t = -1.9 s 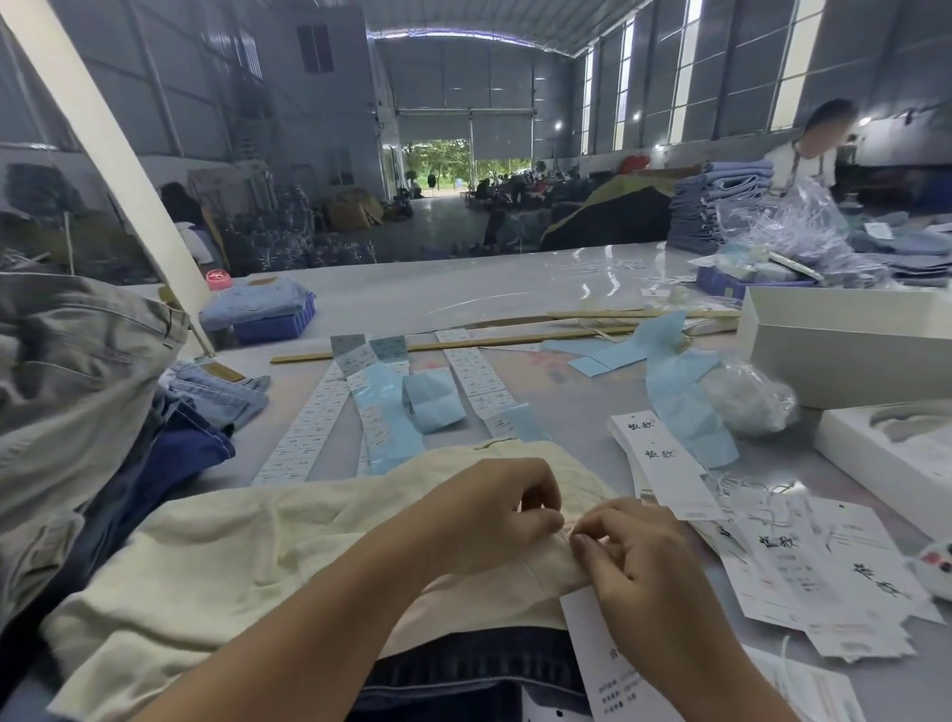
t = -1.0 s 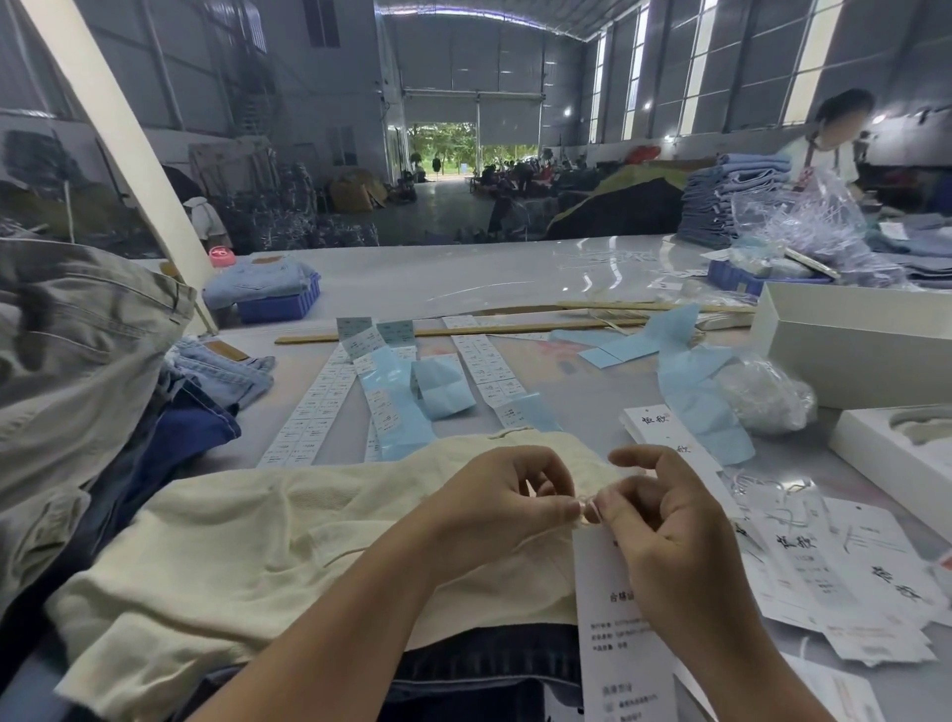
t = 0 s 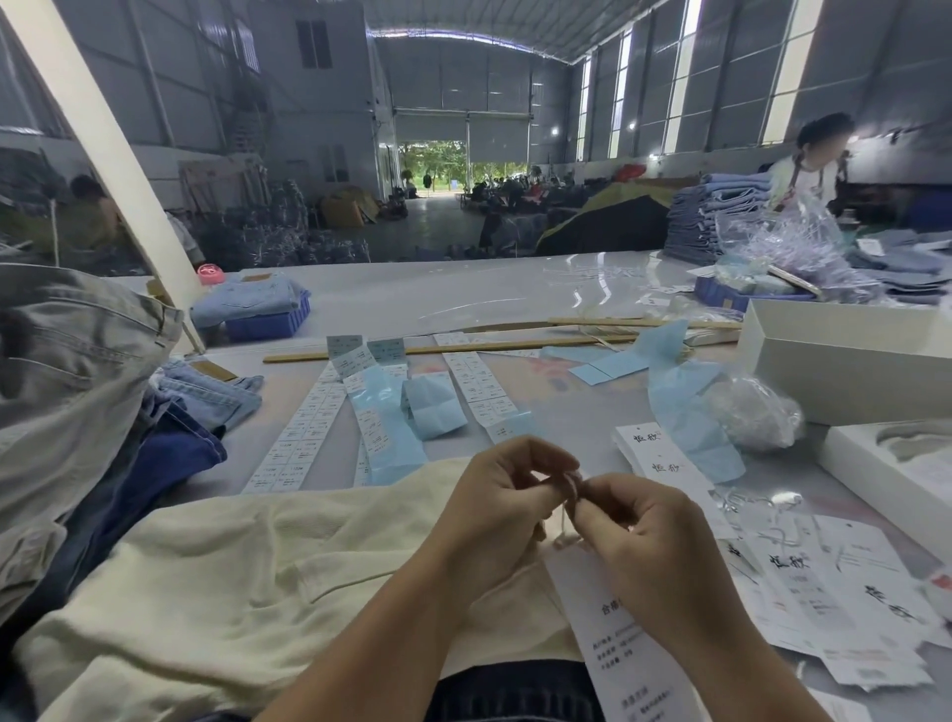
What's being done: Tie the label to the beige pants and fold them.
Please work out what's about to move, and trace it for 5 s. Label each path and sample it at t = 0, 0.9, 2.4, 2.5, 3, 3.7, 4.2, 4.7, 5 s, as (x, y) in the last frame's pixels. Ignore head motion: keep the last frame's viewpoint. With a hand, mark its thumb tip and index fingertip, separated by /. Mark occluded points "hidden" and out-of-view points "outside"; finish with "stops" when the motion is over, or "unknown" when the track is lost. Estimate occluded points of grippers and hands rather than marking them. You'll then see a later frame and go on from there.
white hang tag: (613, 637) (615, 653) (601, 670) (606, 674) (596, 669) (634, 647) (694, 643) (807, 666) (813, 635)
left hand: (567, 486)/(585, 475) (591, 500)/(581, 514) (572, 499)/(593, 499) (588, 514)/(610, 509) (561, 486)/(568, 493) (585, 521)/(593, 509) (692, 549)/(669, 556) (811, 524)/(795, 567) (785, 551)/(793, 567)
right hand: (573, 497)/(565, 524) (598, 494)/(588, 524) (589, 506)/(611, 553) (596, 509)/(624, 560) (611, 506)/(630, 569) (721, 502)/(685, 528) (776, 516)/(739, 548) (818, 526)/(774, 525) (877, 507)/(840, 528)

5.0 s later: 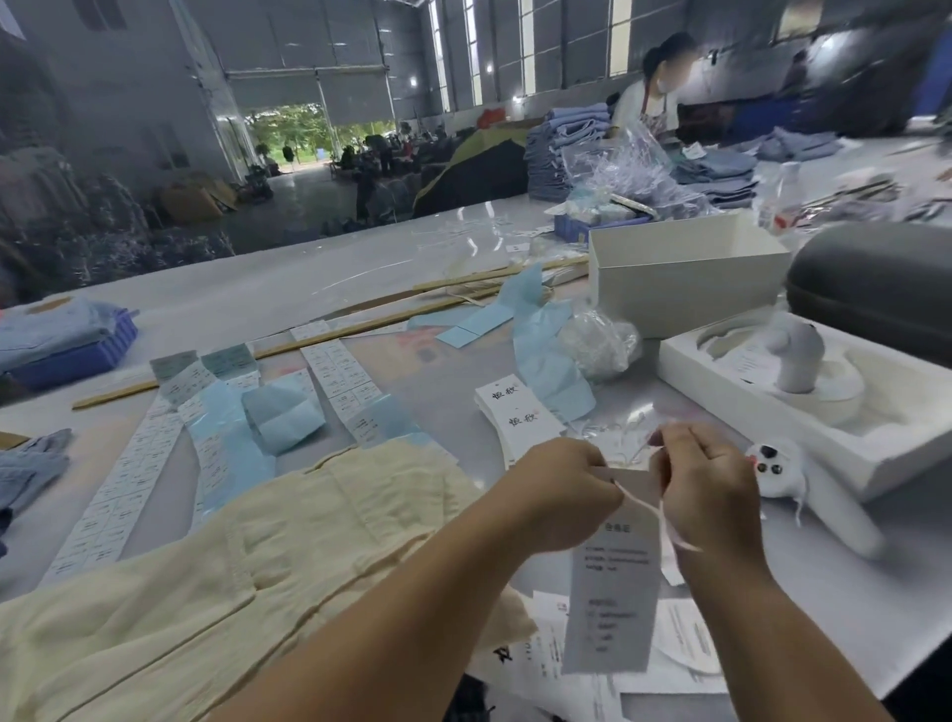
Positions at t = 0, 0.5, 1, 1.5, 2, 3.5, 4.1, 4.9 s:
beige pants: (223, 603) (223, 603) (223, 603) (223, 603) (223, 603) (266, 643) (150, 689) (210, 648)
white hang tag: (613, 573) (650, 532) (638, 493) (653, 521) (627, 507) (629, 533) stops
left hand: (601, 486)/(608, 500) (617, 476)/(619, 483) (599, 441)/(597, 453) (658, 439)/(654, 431) (637, 444)/(626, 429) (355, 435)/(330, 449) (310, 457)/(305, 456) (314, 368)/(294, 413)
right hand: (673, 421)/(645, 449) (734, 407)/(710, 415) (742, 395)/(734, 407) (650, 454)/(639, 455) (684, 433)/(662, 440) (346, 581)/(407, 549) (378, 571)/(351, 549) (338, 533)/(365, 483)

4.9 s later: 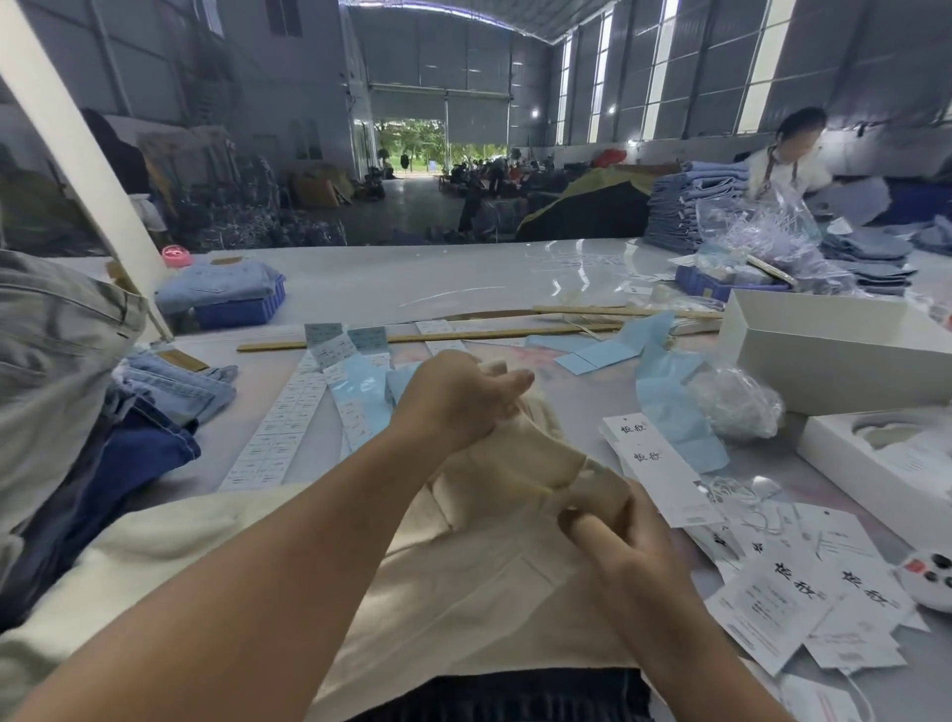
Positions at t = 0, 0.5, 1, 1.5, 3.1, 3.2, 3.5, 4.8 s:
beige pants: (424, 581) (386, 609) (438, 610) (427, 595) hidden hidden outside outside
left hand: (526, 367)/(502, 402) (548, 495)/(542, 461) (584, 517)/(537, 468) (544, 464)/(506, 458) unknown
right hand: (558, 515)/(570, 479) (524, 548)/(549, 462) (544, 565)/(582, 491) (538, 542)/(531, 466) unknown

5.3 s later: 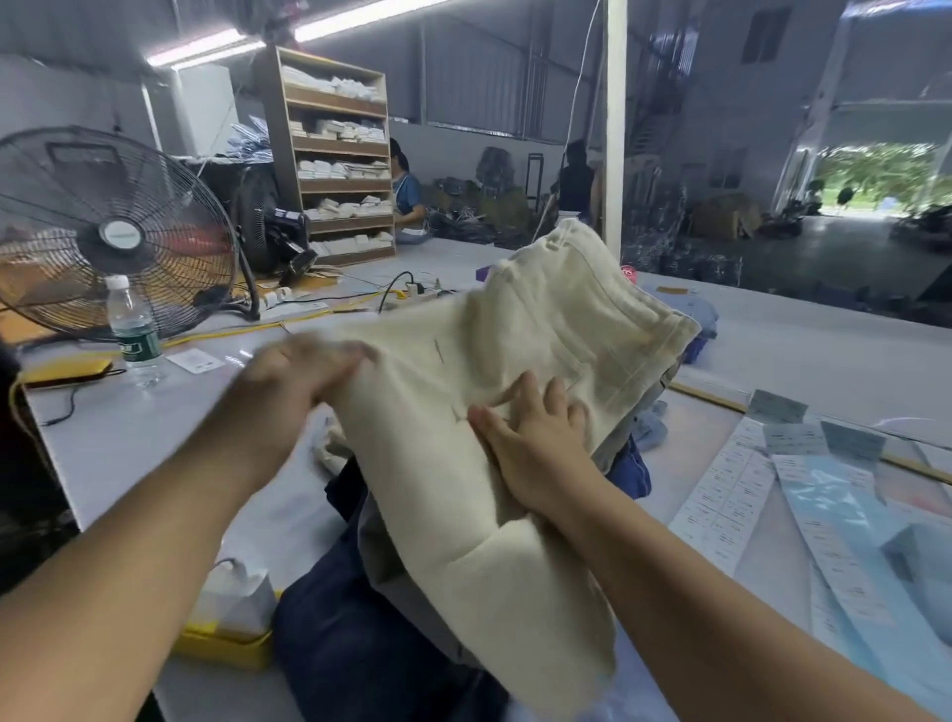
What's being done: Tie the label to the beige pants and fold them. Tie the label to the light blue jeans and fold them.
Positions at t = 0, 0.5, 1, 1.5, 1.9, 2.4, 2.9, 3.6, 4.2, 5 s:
beige pants: (469, 439) (469, 403) (519, 407) (485, 394) (514, 418) outside stops
light blue jeans: (640, 685) (640, 685) (640, 685) (640, 685) (640, 685) outside outside outside outside outside
left hand: (366, 360)/(381, 348) (474, 479)/(435, 419) (532, 480)/(502, 411) (498, 476)/(468, 418) (507, 470)/(473, 418) outside unknown
right hand: (474, 405)/(513, 376) (476, 432)/(512, 379) (557, 430)/(570, 384) (497, 453)/(509, 403) (577, 545)/(570, 489) outside unknown

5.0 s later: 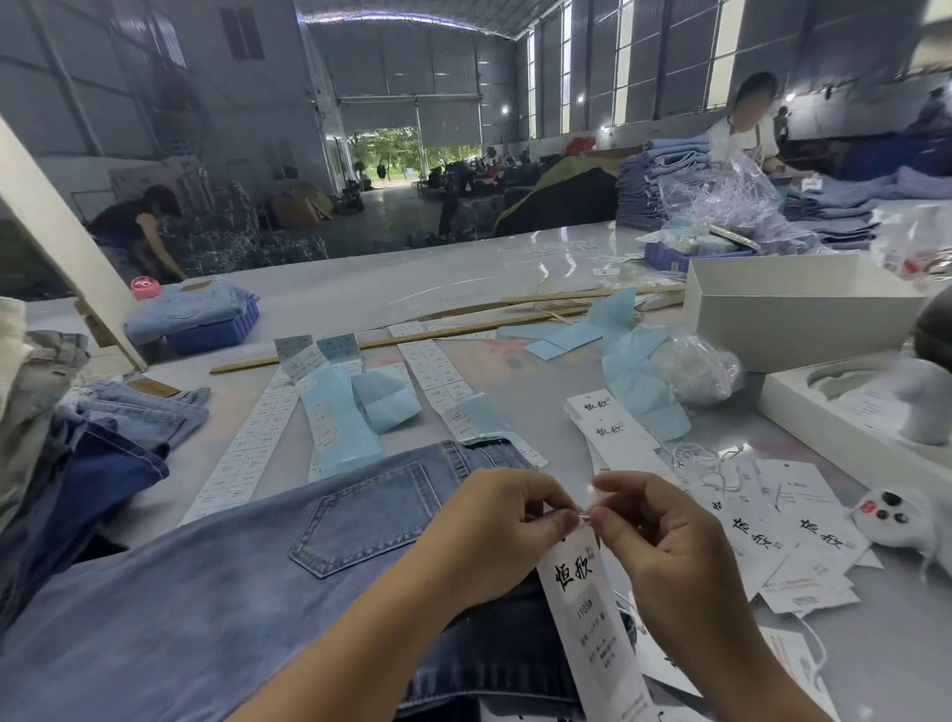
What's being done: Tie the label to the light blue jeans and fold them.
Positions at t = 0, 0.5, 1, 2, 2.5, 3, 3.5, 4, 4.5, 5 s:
light blue jeans: (297, 595) (297, 595) (296, 597) (300, 592) (332, 562) stops
white hang tag with black calligraphy: (592, 625) (602, 619) (638, 597) (607, 605) (684, 598) (704, 572) (725, 558) (744, 543) (773, 555) (772, 548)
left hand: (580, 511)/(583, 525) (525, 498)/(524, 508) (527, 482)/(525, 492) (523, 473)/(525, 479) (638, 468)/(631, 475) (684, 477)/(676, 490) (702, 467)/(716, 470) (681, 474)/(685, 475) (686, 487)/(689, 488) (748, 475)/(736, 472)
right hand: (586, 515)/(587, 491) (590, 492)/(597, 480) (674, 493)/(658, 486) (567, 548)/(570, 549) (657, 496)/(668, 526) (717, 505)/(718, 514) (736, 516)/(742, 533) (775, 514)/(765, 512) (826, 467)/(813, 455) (769, 431)/(752, 414)

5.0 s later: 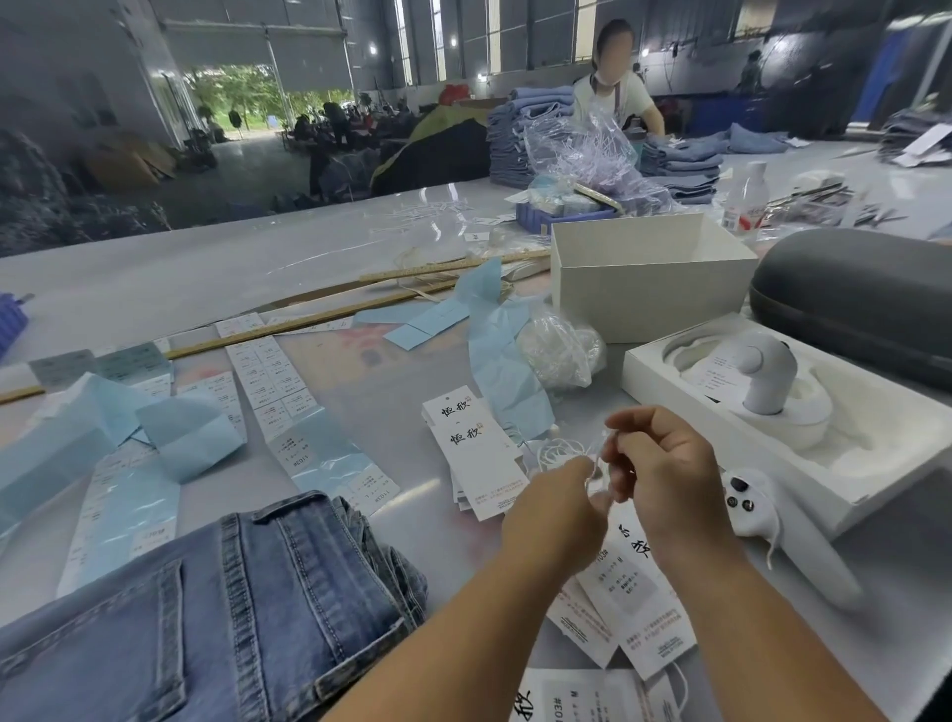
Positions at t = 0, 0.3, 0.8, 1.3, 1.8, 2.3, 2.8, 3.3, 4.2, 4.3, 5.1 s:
white hang tag with black calligraphy: (635, 603) (635, 603) (601, 553) (614, 531) (616, 520) (618, 526) (610, 507) (581, 492) (610, 493) stops
white hang tag with string: (588, 698) (588, 698) (588, 698) (588, 698) (588, 698) (588, 698) outside (569, 668) (587, 669) (596, 664) (551, 626)
pile of white hang tags: (613, 558) (613, 558) (642, 524) (648, 503) (646, 494) (645, 495) (626, 496) (608, 487) (623, 483) (638, 488) (638, 488)
left hand: (606, 486)/(597, 479) (548, 446)/(563, 442) (564, 516)/(596, 489) (578, 556)/(578, 490) (585, 521)/(573, 492) (565, 535)/(558, 506) (600, 693)/(552, 616) (535, 652)/(532, 591) (614, 607)/(571, 580) (589, 596)/(572, 573) (563, 484)/(550, 476)
right hand: (621, 445)/(602, 428) (658, 476)/(643, 459) (558, 547)/(610, 471) (582, 547)/(612, 514) (612, 556)/(624, 520) (604, 547)/(631, 516) (628, 539)/(645, 528) (599, 495)/(624, 503) (623, 502)/(629, 507) (617, 531)/(615, 532) (579, 552)/(580, 543)

